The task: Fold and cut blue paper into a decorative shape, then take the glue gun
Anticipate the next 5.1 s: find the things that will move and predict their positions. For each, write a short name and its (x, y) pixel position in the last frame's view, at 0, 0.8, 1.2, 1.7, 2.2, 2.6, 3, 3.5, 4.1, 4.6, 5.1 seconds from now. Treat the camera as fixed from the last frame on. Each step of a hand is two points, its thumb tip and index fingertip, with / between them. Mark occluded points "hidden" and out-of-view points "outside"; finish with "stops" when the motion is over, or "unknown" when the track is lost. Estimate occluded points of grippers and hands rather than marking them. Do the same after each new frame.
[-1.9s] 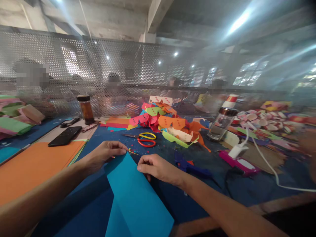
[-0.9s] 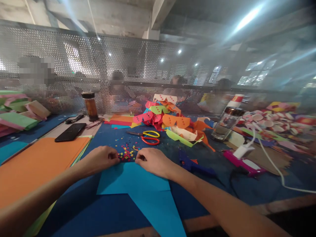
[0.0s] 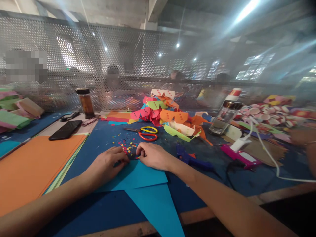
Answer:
blue paper sheet: (141, 186) (142, 186) (142, 187) (142, 187) (142, 187) (142, 187) (142, 186) (142, 186) (142, 185) (142, 187) (144, 195)
left hand: (125, 160)/(127, 164) (125, 161)/(128, 164) (125, 161)/(128, 164) (125, 160)/(127, 163) (134, 157)/(129, 159) (126, 158)/(128, 156) (120, 159)/(122, 157) (109, 159)/(110, 157) (102, 159)/(103, 157) (107, 152)/(107, 151) (106, 145)/(107, 149)
right hand: (142, 157)/(138, 155) (155, 156)/(143, 156) (160, 156)/(145, 156) (153, 156)/(145, 156) (149, 160)/(145, 155) (148, 159)/(146, 155) (148, 159)/(146, 155) (148, 159)/(146, 155) (148, 159)/(146, 155) (132, 183)/(127, 161) (131, 174)/(131, 174)

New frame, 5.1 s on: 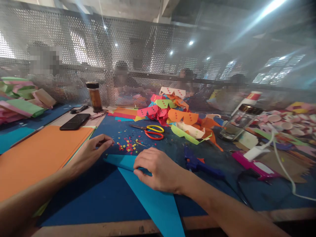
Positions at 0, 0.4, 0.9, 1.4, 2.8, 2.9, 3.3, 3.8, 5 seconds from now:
blue paper sheet: (148, 194) (142, 165) (139, 161) (123, 185) (130, 198) (130, 198) (130, 199) (129, 198) (127, 200)
left hand: (113, 140)/(113, 144) (120, 138)/(122, 136) (134, 136)/(133, 135) (134, 145)/(137, 143) (140, 154)/(137, 157) (140, 155)/(137, 158) (138, 156)/(138, 159) (139, 152)/(138, 157) (138, 153)/(137, 156)
right hand: (136, 172)/(136, 172) (150, 138)/(150, 143) (152, 133)/(152, 133) (151, 134)/(154, 139) (139, 153)/(141, 155) (139, 154)/(140, 156) (141, 155)/(141, 157) (141, 153)/(141, 154) (141, 151)/(141, 153)

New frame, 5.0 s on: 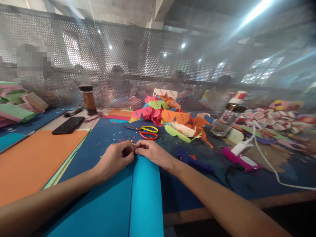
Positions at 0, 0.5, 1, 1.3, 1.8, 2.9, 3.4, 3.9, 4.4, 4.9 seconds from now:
blue paper sheet: (121, 199) (119, 193) (118, 194) (118, 195) (119, 194) (120, 188) (120, 188) (121, 184) (121, 185) (124, 180)
left hand: (132, 153)/(131, 156) (126, 145)/(127, 142) (125, 162)/(129, 159) (125, 162)/(129, 159) (125, 164)/(131, 156) (124, 165)/(131, 156) (123, 165)/(131, 157) (123, 168)/(130, 159) (123, 167)/(130, 158) (123, 170)/(131, 159)
right hand: (135, 151)/(135, 152) (140, 143)/(144, 146) (142, 147)/(146, 149) (143, 148)/(146, 151) (144, 148)/(150, 153) (141, 151)/(150, 154) stops

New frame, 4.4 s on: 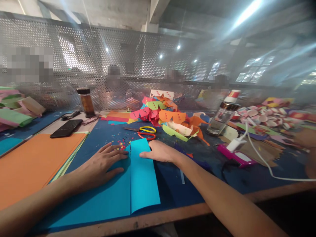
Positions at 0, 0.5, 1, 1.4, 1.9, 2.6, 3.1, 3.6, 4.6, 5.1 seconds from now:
blue paper sheet: (120, 185) (123, 180) (125, 177) (127, 170) (127, 169) (128, 170) (130, 167) (131, 165) (132, 151) (134, 144)
right hand: (140, 155)/(149, 155) (140, 154)/(147, 154) (140, 152)/(147, 153) (139, 154)/(148, 155) (139, 152)/(149, 154) (139, 153)/(149, 154) (140, 154)/(150, 155) (140, 153)/(150, 154) (139, 139)/(146, 143) (142, 131)/(142, 132)

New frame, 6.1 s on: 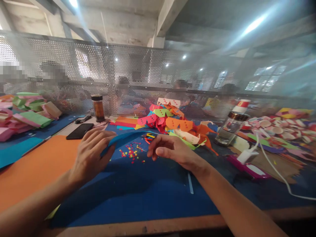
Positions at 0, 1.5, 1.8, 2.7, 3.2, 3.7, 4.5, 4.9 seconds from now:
blue paper sheet: (126, 136) (138, 184) (131, 179) (136, 188) (135, 195) (135, 196) (135, 187) (135, 184)
left hand: (114, 143)/(119, 142) (130, 145)/(130, 152) (133, 148)/(129, 151) (138, 153)/(135, 153) (139, 158)/(135, 157) (137, 158)/(136, 159) (135, 152)/(135, 154) (131, 153)/(134, 150)
right hand: (154, 150)/(151, 150) (139, 134)/(139, 132) (139, 140)/(140, 139) (141, 147)/(139, 147) (138, 154)/(139, 155) (140, 157)/(140, 158) (139, 151)/(141, 152) (145, 152)/(145, 150)

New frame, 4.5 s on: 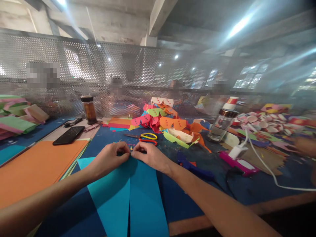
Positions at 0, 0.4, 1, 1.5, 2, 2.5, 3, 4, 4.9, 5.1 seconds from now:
blue paper sheet: (128, 192) (129, 188) (129, 190) (126, 191) (128, 190) (131, 185) (130, 182) (131, 180) (132, 184) (132, 185)
left hand: (128, 154)/(128, 157) (124, 156)/(127, 152) (122, 168)/(126, 166) (123, 168)/(127, 166) (125, 174)/(128, 166) (125, 173)/(130, 164) (125, 175)/(130, 167) (123, 176)/(130, 168) (124, 183)/(131, 173) (124, 183)/(131, 173)
right hand: (132, 153)/(134, 154) (139, 153)/(138, 152) (141, 154)/(139, 154) (142, 155)/(138, 154) (141, 157)/(138, 154) (142, 154)/(140, 148) (144, 159)/(141, 151) (144, 161)/(140, 150) (148, 164)/(137, 160) (149, 165)/(138, 163)

